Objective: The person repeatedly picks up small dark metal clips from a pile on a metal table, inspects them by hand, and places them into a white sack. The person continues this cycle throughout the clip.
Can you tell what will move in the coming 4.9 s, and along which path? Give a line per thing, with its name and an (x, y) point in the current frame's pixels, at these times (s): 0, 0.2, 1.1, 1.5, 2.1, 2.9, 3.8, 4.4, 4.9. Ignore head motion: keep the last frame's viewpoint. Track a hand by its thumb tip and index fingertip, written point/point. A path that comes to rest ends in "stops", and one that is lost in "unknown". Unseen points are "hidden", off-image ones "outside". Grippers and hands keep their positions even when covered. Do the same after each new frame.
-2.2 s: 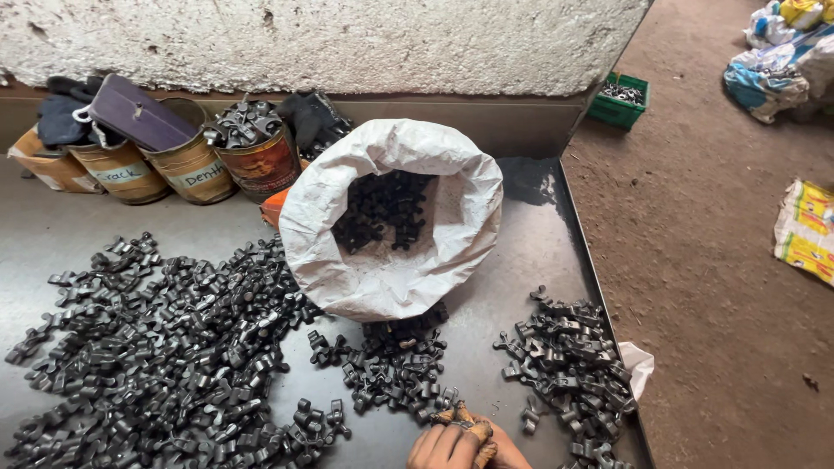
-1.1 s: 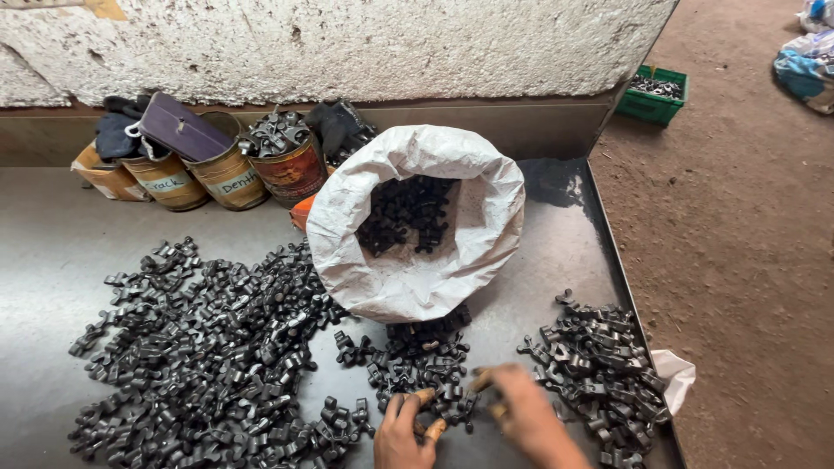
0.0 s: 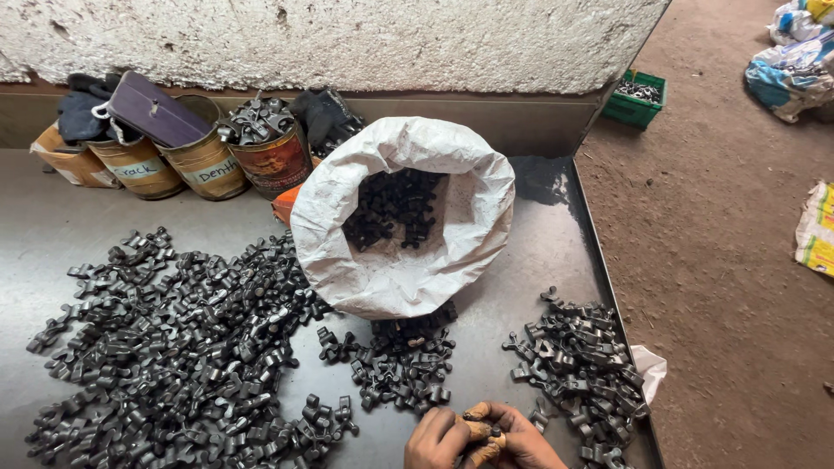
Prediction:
dark metal clip: (487, 433) (462, 424) (464, 418) (470, 407) (401, 371) hidden hidden hidden hidden
dark metal clip: hidden hidden hidden hidden hidden (475, 385) (480, 390) (482, 396) (483, 412)
left hand: (490, 447)/(473, 428) (451, 438)/(441, 418) (454, 423)/(443, 378) (471, 432)/(461, 388) (431, 378)/(419, 357) (434, 432)/(428, 388) (415, 380)/(452, 388) (467, 410)/(454, 380) (504, 438)/(500, 419)
right hand: (490, 430)/(475, 412) (471, 432)/(464, 412) (485, 427)/(479, 391) (496, 405)/(482, 388) (458, 406)/(457, 389) (484, 402)/(474, 373) (495, 384)/(484, 370) (495, 373)/(479, 375) (473, 395)/(459, 392)

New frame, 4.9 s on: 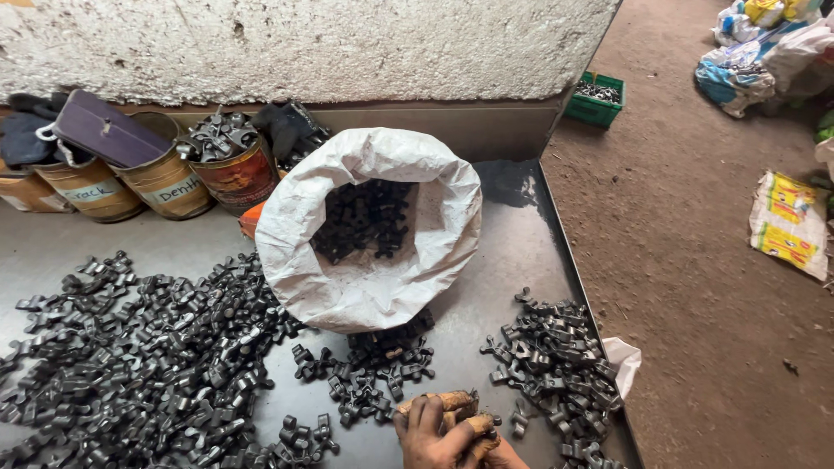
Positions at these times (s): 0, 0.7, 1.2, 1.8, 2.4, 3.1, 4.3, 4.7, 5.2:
dark metal clip: hidden (398, 380) (452, 396) (454, 409) (456, 408) (374, 374) hidden hidden hidden
dark metal clip: hidden hidden hidden hidden hidden hidden (449, 408) (431, 307) hidden
left hand: (489, 442)/(483, 424) (385, 352)/(372, 331) (420, 441)/(410, 409) (443, 427)/(437, 409) (461, 435)/(450, 419) (407, 375)/(398, 361) (429, 404)/(431, 399) (387, 411)/(363, 377) (392, 429)/(373, 375)
right hand: (456, 401)/(443, 399) (420, 385)/(403, 366) (460, 407)/(459, 374) (480, 406)/(472, 389) (473, 391)/(457, 381) (451, 418)/(449, 395) (468, 404)/(459, 387) (442, 349)/(446, 330) (444, 415)/(438, 394)

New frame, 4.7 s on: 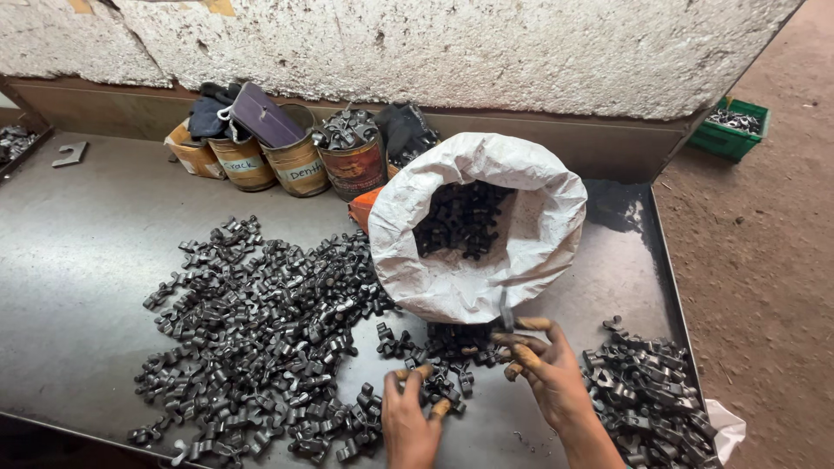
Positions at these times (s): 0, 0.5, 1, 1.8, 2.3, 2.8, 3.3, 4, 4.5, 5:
dark metal clip: hidden (490, 404) (516, 418) (527, 434) (501, 448) hidden hidden hidden hidden hidden
dark metal clip: hidden hidden hidden hidden hidden (489, 398) (524, 414) (508, 438) (445, 361) hidden
left hand: (448, 408)/(430, 369) (449, 426)/(440, 370) (467, 435)/(458, 381) (522, 445)/(516, 420) (511, 459)/(499, 440) (456, 356)/(448, 334) (459, 420)/(448, 387) (501, 426)/(492, 413) (465, 371)/(456, 341) (507, 437)/(496, 390)
right hand: (512, 360)/(518, 343) (503, 427)/(501, 405) (525, 428)/(532, 402) (540, 444)/(531, 420) (524, 459)/(518, 418) (493, 416)/(496, 383) (515, 427)/(528, 406) (524, 434)/(518, 423) (514, 430)/(515, 409) (535, 444)/(532, 419)

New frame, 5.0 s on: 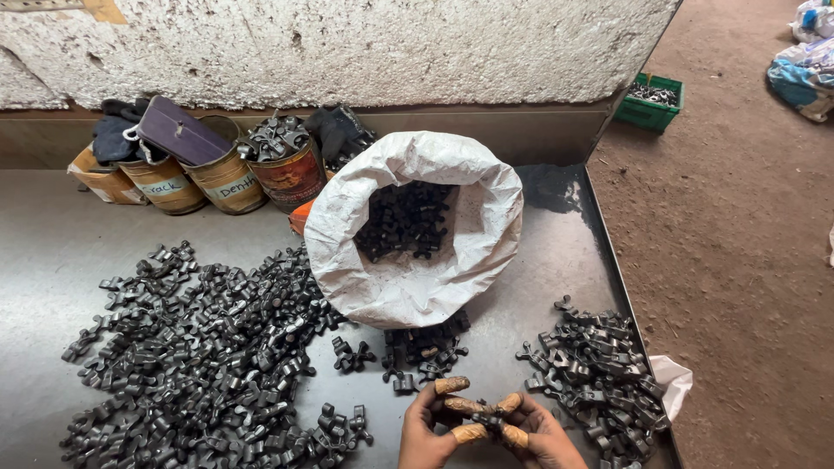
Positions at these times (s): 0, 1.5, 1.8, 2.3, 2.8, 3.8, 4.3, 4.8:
dark metal clip: hidden (459, 415) (487, 411) (502, 421) hidden hidden hidden hidden
dark metal clip: hidden hidden hidden hidden (467, 422) (491, 426) (489, 422) (430, 322)
left hand: (479, 429)/(465, 384) (421, 405)/(407, 364) (431, 422)/(411, 372) (455, 421)/(443, 390) (432, 377)/(427, 370) (458, 406)/(467, 411) (463, 411)/(476, 420) (437, 357)/(430, 339)
right hand: (508, 430)/(503, 406) (461, 432)/(476, 389) (487, 427)/(498, 394) (522, 420)/(509, 405) (477, 440)/(481, 408) (510, 442)/(507, 402) (520, 423)/(512, 401) (479, 438)/(495, 406)

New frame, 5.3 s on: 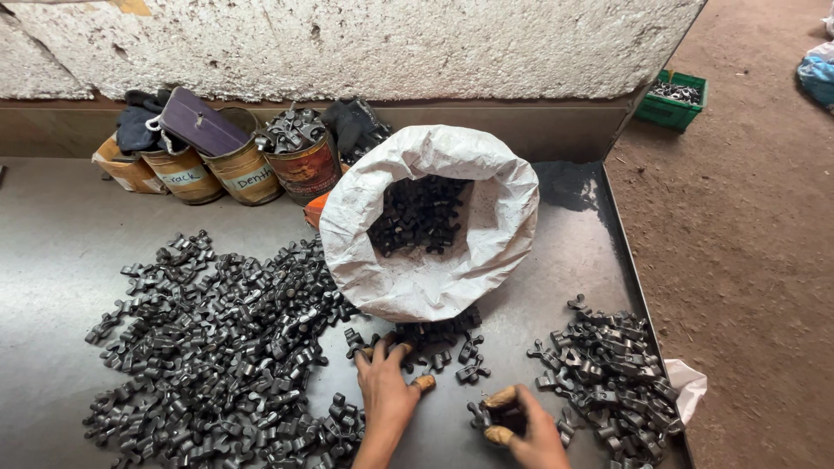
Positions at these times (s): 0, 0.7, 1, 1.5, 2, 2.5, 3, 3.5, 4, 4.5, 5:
dark metal clip: (483, 416) (505, 415) (488, 418) hidden hidden hidden hidden hidden hidden hidden hidden
dark metal clip: hidden hidden hidden (464, 384) (506, 408) (494, 413) hidden hidden hidden hidden hidden
dark metal clip: hidden hidden hidden hidden hidden hidden (464, 381) (501, 391) (492, 405) (424, 346) hidden
left hand: (430, 384)/(408, 344) (467, 408)/(458, 381) (477, 403)/(459, 378) (428, 374)/(417, 350) (460, 413)/(453, 385) (486, 432)/(479, 415) (435, 345)/(429, 328) (468, 421)/(453, 384) (488, 420)/(480, 402) (447, 357)/(437, 348) (437, 379)/(433, 361)
right hand: (492, 432)/(496, 400) (526, 420)/(509, 406) (497, 424)/(493, 401) (491, 395)/(470, 374) (529, 414)/(525, 392) (515, 410)/(508, 396) (472, 391)/(455, 370) (516, 398)/(519, 378) (518, 406)/(508, 386) (484, 415)/(488, 386) (481, 400)/(470, 381)

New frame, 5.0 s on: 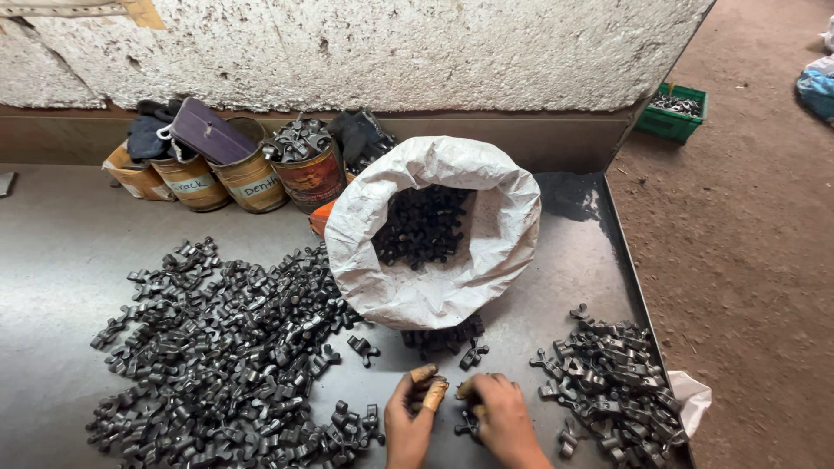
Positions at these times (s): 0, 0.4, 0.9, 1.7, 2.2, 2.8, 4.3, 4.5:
dark metal clip: (469, 401) (491, 396) (481, 399) hidden hidden hidden hidden hidden
left hand: (439, 388)/(435, 370) (467, 395)/(470, 390) (465, 395)/(468, 389) (462, 414)/(458, 381) (480, 423)/(476, 413) (440, 344)/(433, 329) (486, 435)/(472, 402) (494, 453)/(489, 430)
right hand: (483, 410)/(472, 391) (509, 406)/(513, 381) (512, 403)/(500, 383) (497, 434)/(499, 401) (512, 418)/(492, 417) (474, 391)/(483, 361) (517, 444)/(521, 394) (530, 446)/(525, 400)

